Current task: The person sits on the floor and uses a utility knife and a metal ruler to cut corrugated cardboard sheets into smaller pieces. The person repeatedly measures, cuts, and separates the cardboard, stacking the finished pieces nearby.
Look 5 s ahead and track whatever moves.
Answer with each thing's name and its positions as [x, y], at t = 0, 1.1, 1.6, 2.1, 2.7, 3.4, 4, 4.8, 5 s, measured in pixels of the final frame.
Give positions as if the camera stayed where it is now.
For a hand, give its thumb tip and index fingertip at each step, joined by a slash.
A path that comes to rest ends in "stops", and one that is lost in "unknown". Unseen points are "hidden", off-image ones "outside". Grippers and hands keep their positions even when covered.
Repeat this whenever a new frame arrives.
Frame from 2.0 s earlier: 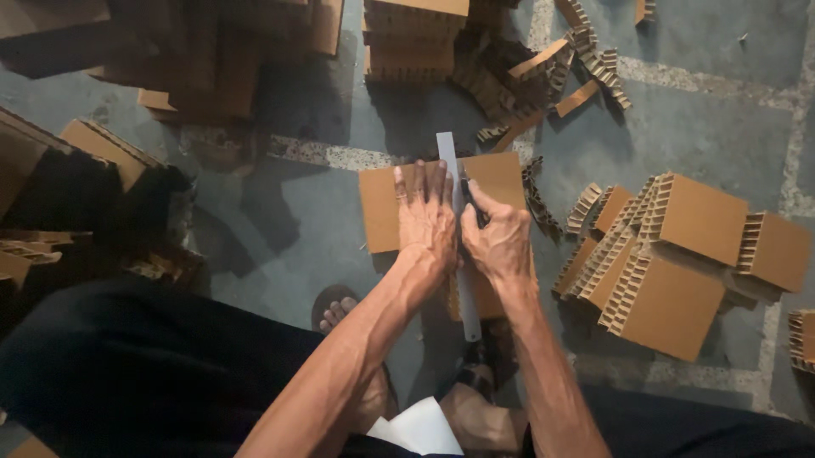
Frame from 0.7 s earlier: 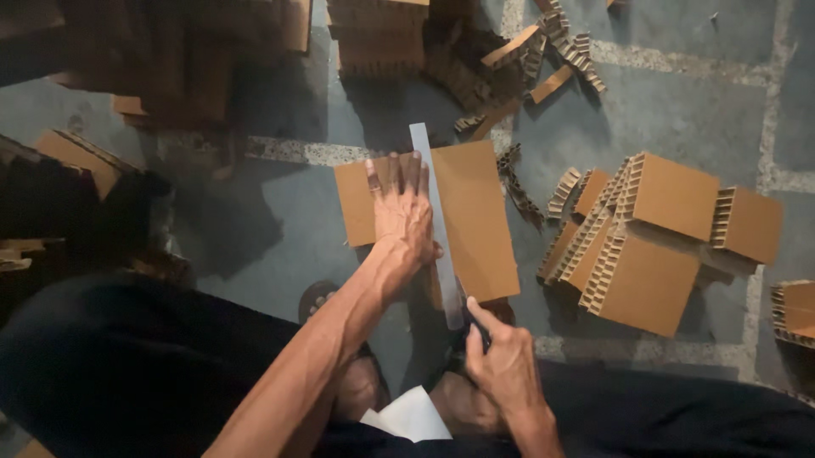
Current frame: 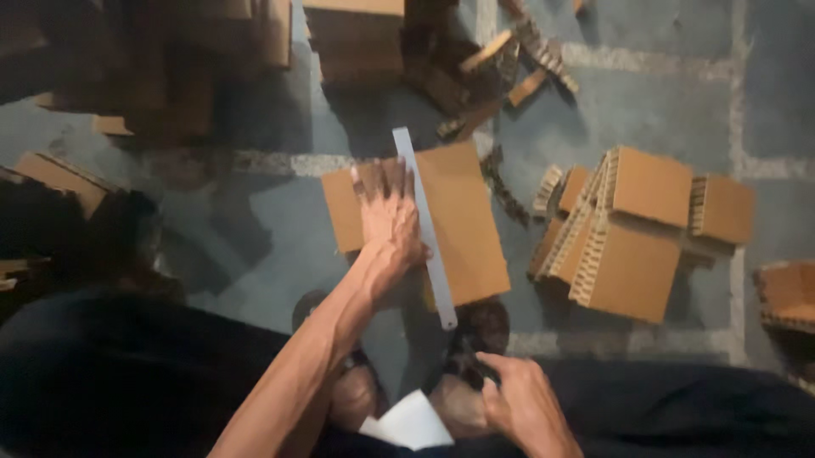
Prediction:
metal ruler: [425, 229] [473, 219] [470, 202] [466, 187] [473, 223] [467, 215] stops
black utility knife: [484, 366] [531, 309] [439, 196] [435, 191] [430, 156] [456, 260] [468, 317] [459, 353] [462, 353]
left hand: [433, 257]/[411, 166] [400, 246]/[386, 162] [397, 247]/[384, 161] [397, 249]/[385, 160] [397, 246]/[384, 161] [394, 242]/[383, 161] [398, 239]/[382, 159] [404, 241]/[384, 162] [405, 240]/[384, 161]
right hand: [484, 374]/[480, 344] [506, 297]/[520, 293] [434, 197]/[439, 172] [432, 191]/[432, 166] [433, 172]/[430, 160] [458, 271]/[454, 249] [466, 326]/[462, 299] [453, 350]/[456, 318] [456, 355]/[461, 323]

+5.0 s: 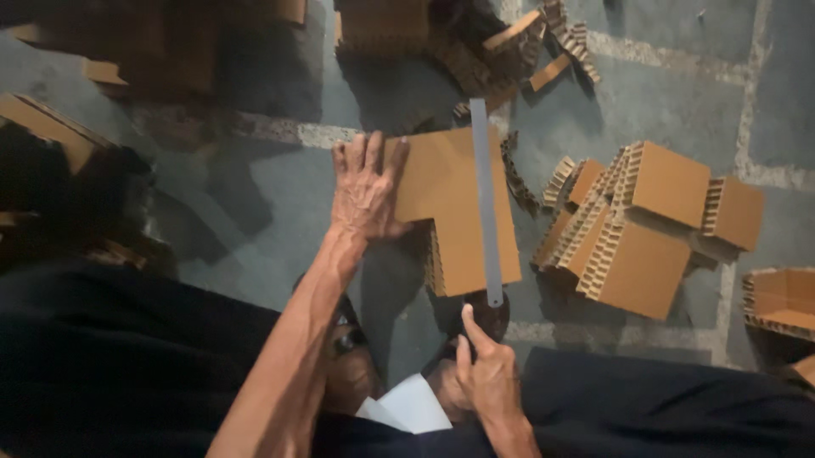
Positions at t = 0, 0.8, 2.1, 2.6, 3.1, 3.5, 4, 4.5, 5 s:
metal ruler: [486, 204] [485, 192] hidden hidden [502, 201] [490, 231] [485, 217] [462, 200] [461, 187]
black utility knife: [469, 341] [437, 184] hidden hidden hidden [507, 308] [495, 296] [481, 274] [438, 193]
L-shaped honeycomb cardboard sheet: [446, 192] [446, 192] [446, 192] [446, 192] [446, 192] [446, 204] [424, 206] [410, 201] [411, 196]
left hand: [418, 225]/[403, 141] [400, 220]/[395, 140] [397, 178]/[398, 147] [388, 172]/[380, 132] [407, 190]/[403, 161] [406, 251]/[382, 151] [435, 304]/[352, 223] [397, 298]/[407, 217] [398, 295]/[404, 220]
right hand: [463, 342]/[468, 311] [432, 189]/[440, 161] [357, 175]/[373, 160] [330, 180]/[347, 166] [426, 245]/[441, 235] [483, 303]/[484, 309] [472, 289]/[475, 289] [460, 275]/[476, 257] [436, 194]/[447, 170]

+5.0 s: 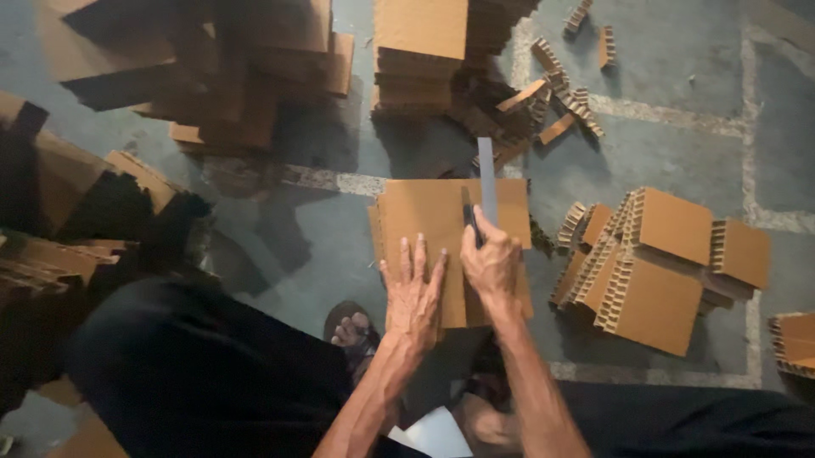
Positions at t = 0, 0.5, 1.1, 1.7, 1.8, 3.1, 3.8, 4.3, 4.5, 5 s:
metal ruler: [490, 221] [485, 205] [489, 223] [477, 225] [474, 225] [467, 228] stops
black utility knife: [472, 224] [467, 208] [470, 262] [486, 271] stops
left hand: [437, 318]/[442, 250] [440, 328]/[441, 247] [455, 331]/[441, 243] [457, 257]/[444, 183] [459, 258]/[445, 182] [457, 258]/[443, 181] [457, 257]/[453, 184] [456, 256]/[459, 193] stops
right hand: [471, 225]/[479, 205] [464, 210]/[470, 190] [470, 270]/[468, 250] [475, 268]/[490, 263] [470, 269]/[486, 263] [468, 270]/[478, 265] stops

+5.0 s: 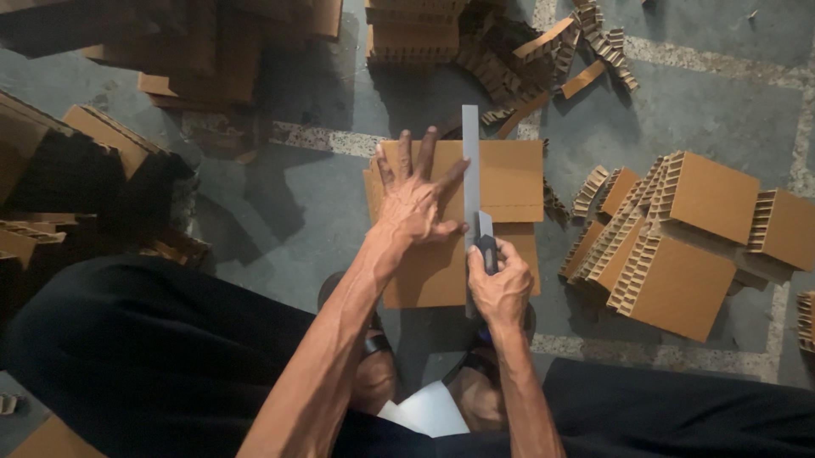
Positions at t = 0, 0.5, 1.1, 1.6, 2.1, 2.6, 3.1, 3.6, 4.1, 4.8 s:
black utility knife: [488, 251] [488, 249] [487, 247] [494, 248] [496, 188] [491, 176] [489, 184] [492, 185] [488, 191] [485, 278]
left hand: [463, 236]/[468, 159] [465, 231]/[467, 156] [460, 237]/[468, 156] [462, 235]/[468, 152] [460, 223]/[470, 158] [465, 218]/[478, 161] [455, 242]/[467, 182] [460, 251]/[471, 174] [460, 241]/[466, 167] [463, 243]/[469, 167]
right hand: [474, 248]/[486, 243] [475, 247]/[489, 240] [475, 247]/[486, 239] [481, 249]/[491, 242] [490, 189]/[501, 165] [482, 179]/[491, 161] [486, 187]/[491, 170] [484, 185]/[489, 166] [485, 190]/[487, 170] [477, 278]/[492, 266]

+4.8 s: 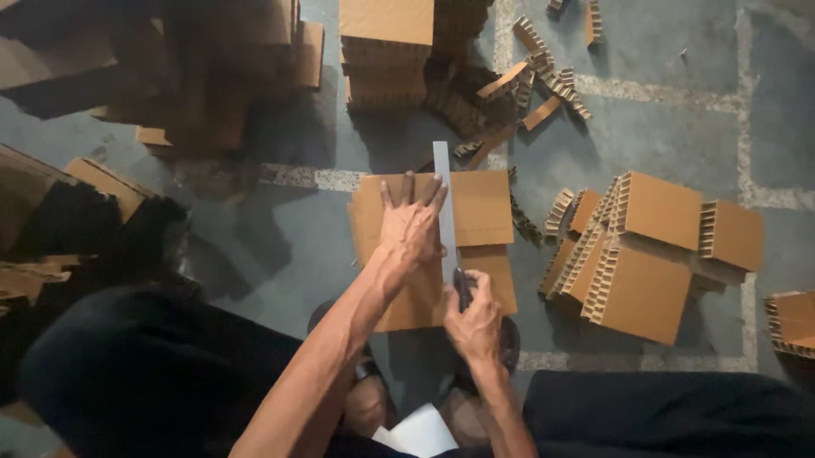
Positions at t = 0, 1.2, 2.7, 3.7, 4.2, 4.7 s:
metal ruler: [448, 238] [455, 215] [452, 233] [474, 239] [468, 258] [473, 263]
black utility knife: [462, 289] [439, 211] [448, 258] [493, 305] [499, 304] [471, 284]
L-shaped honeycomb cardboard sheet: [427, 232] [427, 232] [427, 232] [426, 229] [316, 203] [385, 216]
left hand: [441, 258]/[441, 186] [431, 346]/[427, 242] [440, 344]/[424, 241] [390, 272]/[340, 261] [299, 275]/[286, 274] [352, 311]/[363, 289]
right hand: [454, 289]/[469, 277] [459, 206]/[465, 185] [461, 260]/[462, 239] [485, 292]/[492, 282] [482, 293]/[494, 294] [489, 282]/[504, 257]

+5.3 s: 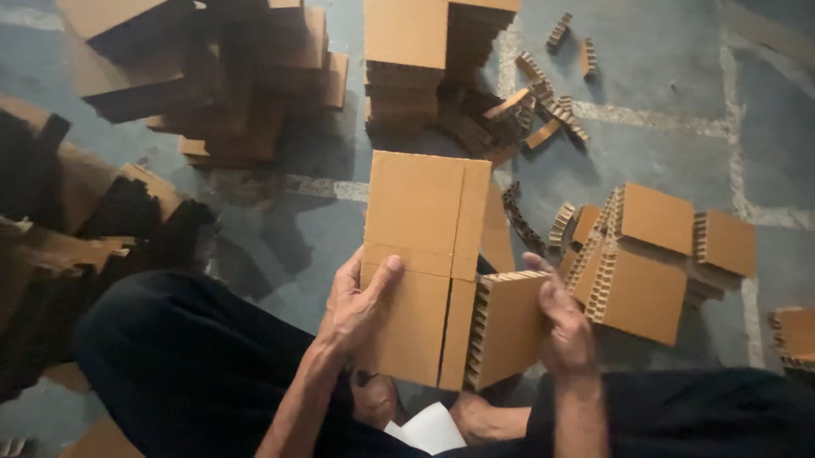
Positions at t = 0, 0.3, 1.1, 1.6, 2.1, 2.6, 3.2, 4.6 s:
L-shaped honeycomb cardboard sheet: [436, 274] [446, 285] [486, 271] [485, 309] [494, 321] [482, 322] [464, 299] [465, 300]
left hand: [397, 262]/[402, 252] [420, 277]/[419, 261] [462, 319]/[439, 294] [478, 346]/[396, 269] [480, 377]/[473, 342] [482, 384]/[486, 337] [471, 341]/[470, 321] [451, 354]/[444, 320]
right hand: [551, 287]/[526, 265] [523, 278]/[509, 257] [542, 270]/[531, 245] [529, 306]/[530, 278] [507, 355]/[496, 294] [484, 338]/[480, 311] [488, 280]/[485, 274] [519, 328]/[513, 266]

